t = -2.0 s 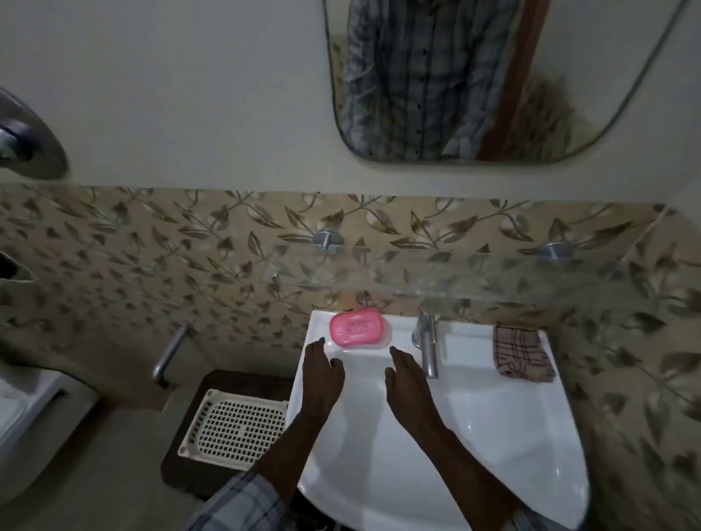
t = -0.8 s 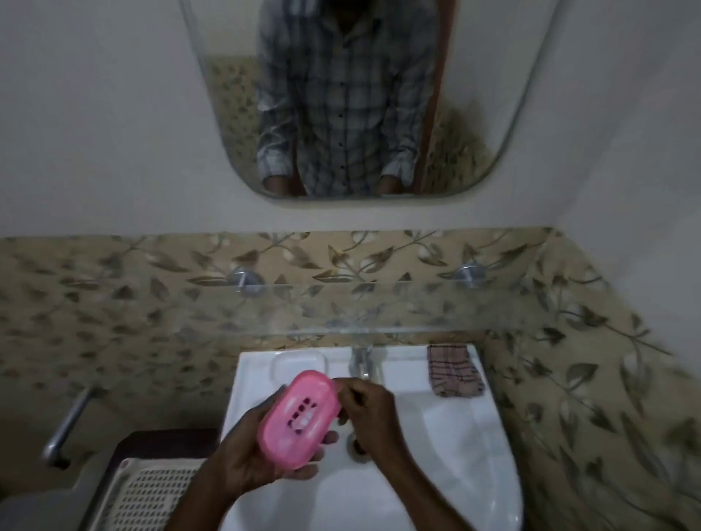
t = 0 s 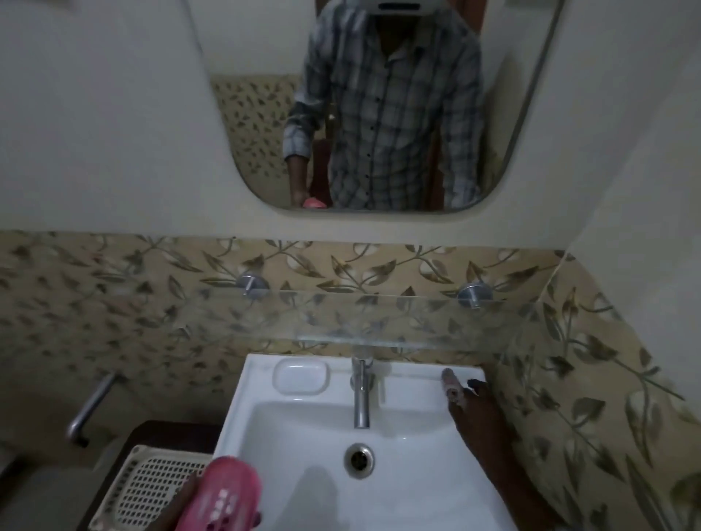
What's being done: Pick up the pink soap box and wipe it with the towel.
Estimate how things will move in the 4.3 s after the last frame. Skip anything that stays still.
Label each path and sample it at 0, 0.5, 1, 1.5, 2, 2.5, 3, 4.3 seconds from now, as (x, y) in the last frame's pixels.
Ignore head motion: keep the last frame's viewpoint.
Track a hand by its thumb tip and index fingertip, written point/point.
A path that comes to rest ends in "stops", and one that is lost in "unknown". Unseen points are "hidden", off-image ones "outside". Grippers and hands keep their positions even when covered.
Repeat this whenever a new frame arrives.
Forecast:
pink plastic soap box: (273, 483) (271, 524) outside (283, 512) (283, 464) (284, 438) (299, 419) (295, 433)
pink checked towel: (453, 389) (343, 527) (310, 504) (312, 478) (301, 443) (313, 474) (327, 457) (319, 480)
right hand: (462, 395)/(458, 397) (338, 517)/(332, 491) (308, 521)/(288, 492) (312, 499)/(288, 463) (314, 446)/(312, 420) (309, 437)/(321, 440) (317, 474)/(311, 451) (326, 440)/(320, 428)

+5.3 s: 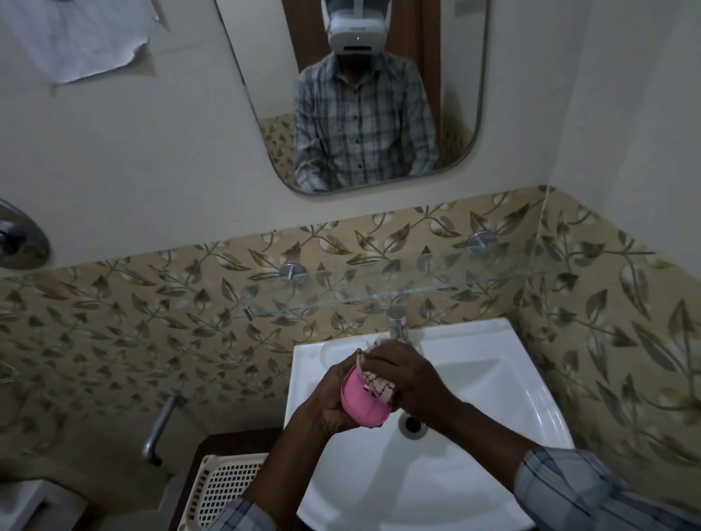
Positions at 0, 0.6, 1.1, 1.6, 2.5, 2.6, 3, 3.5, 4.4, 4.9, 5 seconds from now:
pink plastic soap box: hidden (367, 373) (376, 367) (360, 376) (374, 390) (373, 389) (363, 359) (366, 373) (355, 364) (375, 353) (369, 354)
pink checked towel: (377, 382) (377, 356) (374, 386) (400, 379) (381, 359) (394, 364) (365, 406) (404, 359) (410, 428) (394, 409) (392, 400)
right hand: (369, 382)/(359, 371) (379, 361)/(386, 351) (380, 391)/(363, 370) (389, 382)/(376, 375) (385, 369)/(377, 331) (401, 361)/(396, 350) (389, 408)/(360, 377) (403, 359)/(396, 329) (386, 389)/(388, 402) (381, 378)/(394, 383) (372, 386)/(388, 387)

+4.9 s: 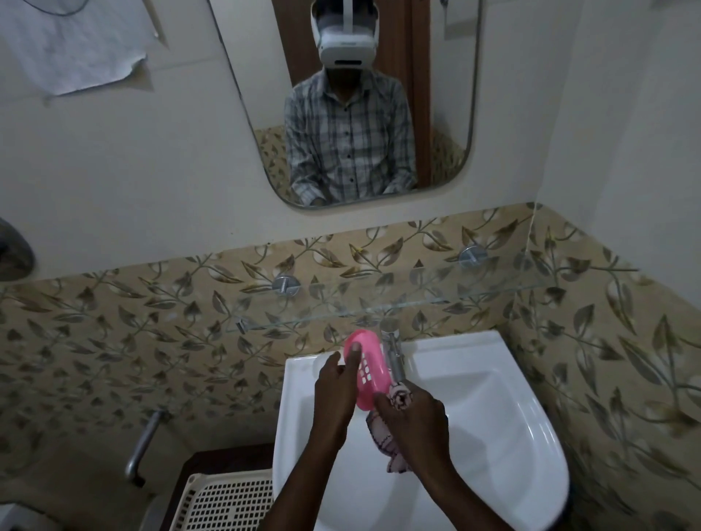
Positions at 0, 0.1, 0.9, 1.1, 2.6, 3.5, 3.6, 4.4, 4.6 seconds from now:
pink plastic soap box: (369, 368) (363, 368) (346, 392) (349, 391) (369, 374) (366, 377) (366, 381) (340, 375) (353, 388)
pink checked towel: (389, 425) (387, 416) (431, 414) (397, 374) (377, 363) (380, 423) (395, 383) (412, 382) (415, 380)
left hand: (359, 351)/(361, 358) (377, 360)/(364, 362) (340, 368)/(372, 384) (341, 360)/(378, 382) (352, 352)/(373, 350) (360, 355)/(380, 369) (360, 353)/(382, 366) (338, 356)/(367, 367) (345, 365)/(382, 377)
right hand: (375, 394)/(388, 398) (367, 402)/(383, 402) (418, 401)/(418, 390) (389, 381)/(383, 365) (383, 368)/(387, 352) (383, 391)/(372, 392) (383, 387)/(372, 385) (418, 383)/(403, 371) (417, 373)/(407, 362)

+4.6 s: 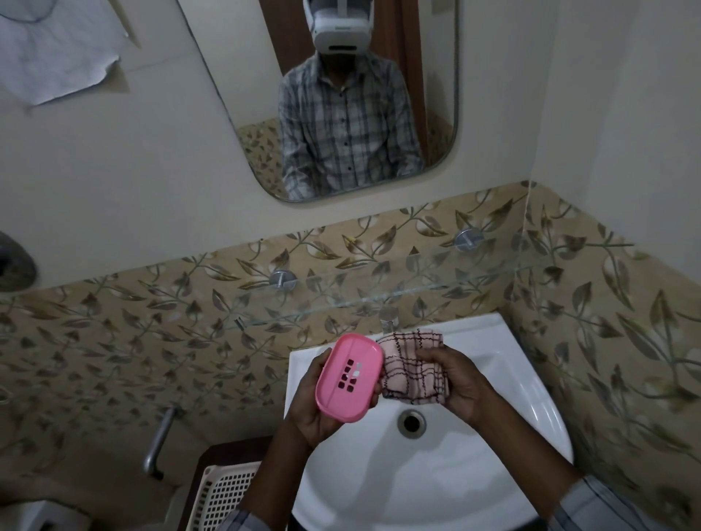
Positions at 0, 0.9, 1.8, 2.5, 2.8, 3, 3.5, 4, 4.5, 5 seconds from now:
pink plastic soap box: (349, 378) (355, 378) (352, 379) (359, 360) (368, 352) (364, 371) (353, 360) (339, 358) (343, 373) (360, 378)
pink checked towel: (413, 367) (404, 366) (377, 376) (367, 389) (377, 386) (379, 379) (366, 395) (365, 391) (371, 391) (366, 412)
left hand: (340, 356)/(379, 366) (343, 369)/(372, 360) (360, 345)/(388, 358) (358, 338)/(380, 352) (356, 336)/(377, 346) (356, 340)/(380, 356) (347, 341)/(371, 357) (332, 354)/(363, 360) (326, 334)/(371, 356) (354, 358)/(383, 377)
right hand: (415, 359)/(405, 349) (398, 361)/(411, 346) (392, 386)/(368, 373) (380, 392)/(359, 381) (368, 379)/(359, 383) (393, 378)/(374, 377) (372, 384)/(360, 386) (357, 380)/(346, 378) (373, 391)/(368, 384) (383, 427)/(349, 406)

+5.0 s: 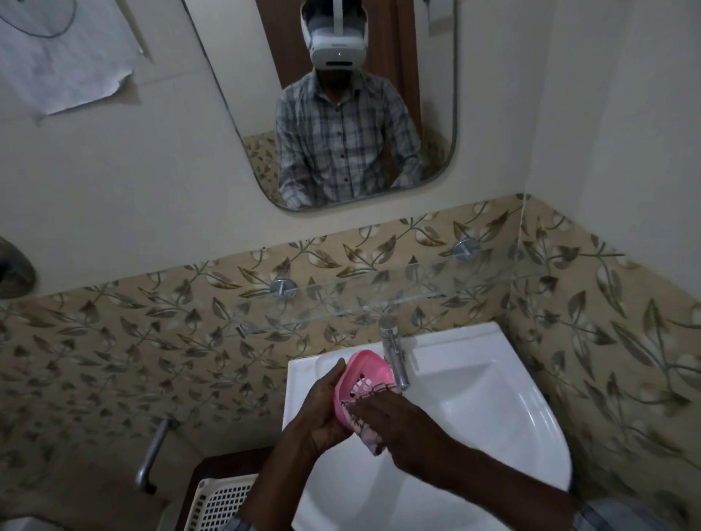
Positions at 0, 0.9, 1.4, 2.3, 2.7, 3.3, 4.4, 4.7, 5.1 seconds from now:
pink plastic soap box: (361, 385) (360, 387) (357, 385) (359, 360) (349, 352) (368, 380) (337, 352) (336, 365) (372, 372)
pink checked towel: (368, 419) (389, 354) (370, 372) (367, 351) (381, 359) (366, 343) (339, 381) (403, 391) (406, 375)
left hand: (357, 366)/(384, 385) (345, 361)/(373, 368) (354, 381)/(371, 373) (349, 339)/(372, 344) (344, 343)/(370, 345) (363, 356)/(373, 348) (321, 361)/(350, 352) (306, 349)/(337, 341) (354, 360)/(362, 352)
right hand: (385, 435)/(351, 413) (392, 379)/(381, 381) (378, 354)/(365, 350) (372, 355)/(370, 348) (381, 346)/(373, 339) (369, 359)/(358, 330) (346, 380)/(325, 365) (389, 371)/(385, 373) (398, 365)/(393, 352)

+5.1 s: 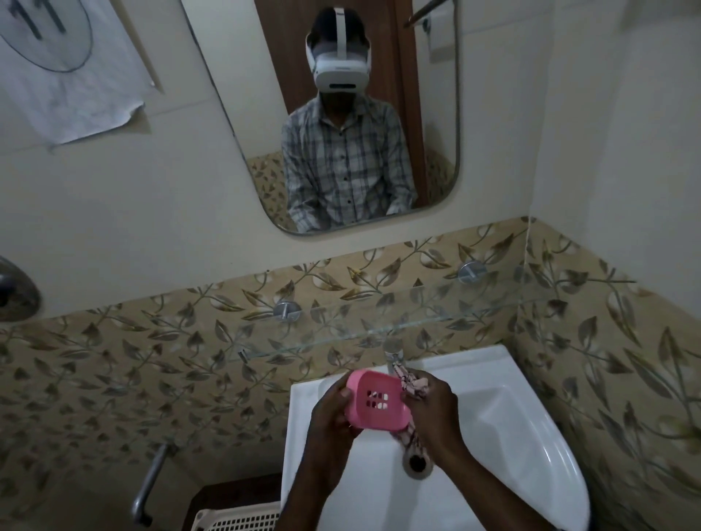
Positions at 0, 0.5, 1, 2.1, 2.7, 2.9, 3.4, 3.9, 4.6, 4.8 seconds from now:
pink plastic soap box: (377, 400) (358, 403) (366, 407) (377, 439) (372, 405) (367, 401) (370, 401) (375, 402) (362, 413) (357, 395)
pink checked towel: (412, 403) (385, 388) (383, 384) (384, 389) (386, 382) (374, 385) (384, 378) (388, 367) (378, 379) (383, 388)
left hand: (359, 388)/(367, 378) (374, 400)/(380, 393) (364, 401)/(370, 395) (377, 402)/(383, 413) (382, 395)/(379, 387) (379, 395)/(384, 386) (367, 397)/(375, 396) (384, 402)/(384, 390) (370, 392)/(377, 403) (360, 378)/(362, 388)
right hand: (403, 392)/(398, 378) (382, 405)/(358, 374) (391, 398)/(364, 369) (383, 393)/(368, 370) (383, 391)/(374, 365) (366, 410)/(365, 373) (390, 393)/(367, 363) (386, 377)/(378, 352) (369, 391)/(360, 362) (378, 387)/(370, 367)

